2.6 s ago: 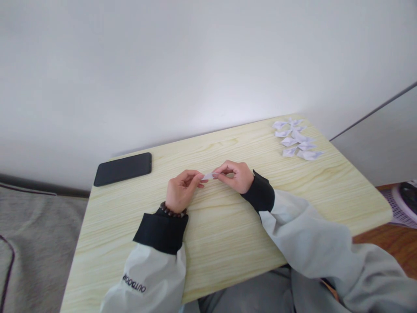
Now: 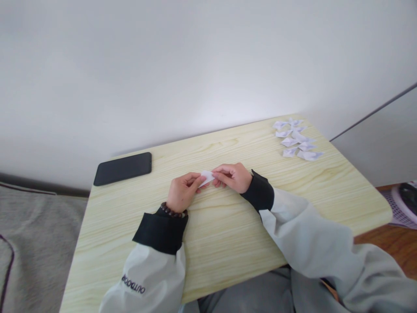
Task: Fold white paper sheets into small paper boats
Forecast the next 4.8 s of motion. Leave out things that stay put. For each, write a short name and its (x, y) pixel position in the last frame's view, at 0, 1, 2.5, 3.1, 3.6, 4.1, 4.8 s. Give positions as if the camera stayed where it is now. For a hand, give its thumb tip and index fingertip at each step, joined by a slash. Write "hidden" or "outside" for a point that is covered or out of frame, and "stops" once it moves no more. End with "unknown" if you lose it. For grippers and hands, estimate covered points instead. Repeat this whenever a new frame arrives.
left hand: (207, 178)/(206, 179) (208, 180)/(202, 164) (207, 178)/(207, 167) (205, 177)/(208, 165) (206, 171)/(209, 172) (204, 174)/(205, 171) (208, 175)/(208, 174)
right hand: (212, 176)/(210, 176) (215, 170)/(213, 167) (209, 179)/(213, 180) (211, 177)/(215, 180) (208, 178)/(214, 181) (215, 177)/(214, 179) (212, 176)/(216, 185)

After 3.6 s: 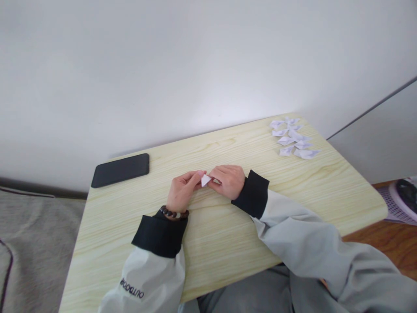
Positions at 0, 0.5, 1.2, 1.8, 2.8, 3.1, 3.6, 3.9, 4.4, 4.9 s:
left hand: (204, 172)/(207, 172) (202, 174)/(203, 171) (205, 175)/(205, 174) (208, 178)/(206, 176) (206, 177)/(206, 176) (209, 180)/(207, 181) (212, 182)/(209, 183) (214, 187)/(210, 184) (208, 180)/(204, 181) (207, 176)/(206, 180)

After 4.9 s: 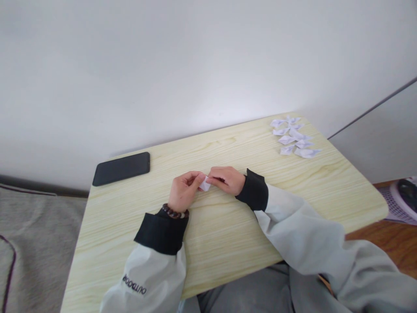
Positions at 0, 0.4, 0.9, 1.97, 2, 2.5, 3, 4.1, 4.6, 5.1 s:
small folded white paper: (205, 183) (208, 178) (211, 181) (212, 182) (212, 181) (212, 181) stops
left hand: (207, 175)/(207, 178) (211, 184)/(206, 172) (209, 185)/(208, 178) (213, 189)/(209, 183) (213, 189)/(209, 184) (212, 188)/(214, 185) (210, 185)/(213, 185) (207, 180)/(206, 183) (207, 180)/(204, 180) (209, 183)/(209, 182)
right hand: (207, 182)/(214, 187) (210, 176)/(217, 180) (213, 180)/(212, 176) (216, 186)/(214, 178) (216, 186)/(214, 179) (216, 184)/(213, 178) (218, 181)/(216, 180) (216, 177)/(220, 178) (217, 176)/(218, 173) (215, 179)/(217, 176)

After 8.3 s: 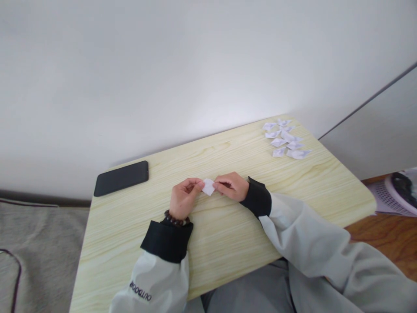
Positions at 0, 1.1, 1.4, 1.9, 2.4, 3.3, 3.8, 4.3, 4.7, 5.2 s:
small folded white paper: (208, 187) (196, 182) (197, 178) (196, 182) (197, 180) (196, 177) (201, 182) stops
left hand: (206, 183)/(204, 184) (192, 179)/(196, 181) (195, 179)/(194, 174) (203, 184)/(200, 178) (204, 186)/(198, 178) (199, 183)/(196, 180) (195, 185)/(201, 182) (200, 184)/(201, 183) (199, 182)/(200, 180) (198, 182)/(198, 177)
right hand: (213, 186)/(215, 193) (202, 181)/(204, 185) (203, 177)/(207, 185) (202, 180)/(204, 182) (203, 178)/(205, 181) (202, 182)/(201, 176) (208, 180)/(204, 182) (207, 181)/(207, 183) (207, 179)/(205, 178) (207, 178)/(205, 176)

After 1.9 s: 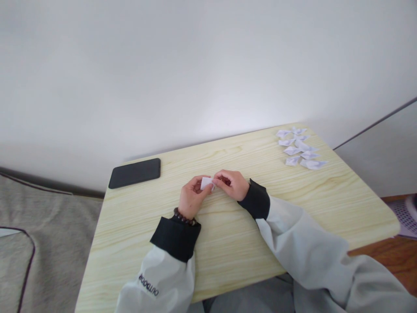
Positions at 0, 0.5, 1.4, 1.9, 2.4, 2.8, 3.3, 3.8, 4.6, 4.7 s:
left hand: (214, 185)/(210, 179) (215, 187)/(209, 179) (210, 184)/(207, 181) (205, 185)/(212, 183) (210, 186)/(211, 184) (209, 183)/(209, 181) (208, 183)/(209, 178) (210, 184)/(211, 182) stops

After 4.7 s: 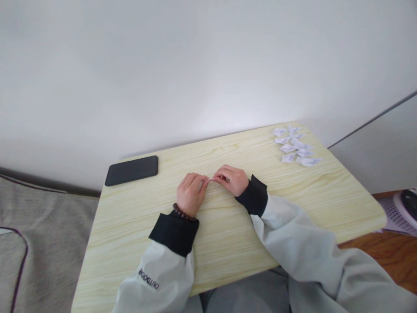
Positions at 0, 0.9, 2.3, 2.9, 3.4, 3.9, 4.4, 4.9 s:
left hand: (209, 180)/(208, 181) (208, 179)/(208, 179) (204, 178)/(208, 181) (210, 182)/(210, 181) (208, 179)/(209, 179) (203, 176)/(208, 177) (203, 176)/(208, 178) (207, 175)/(206, 173)

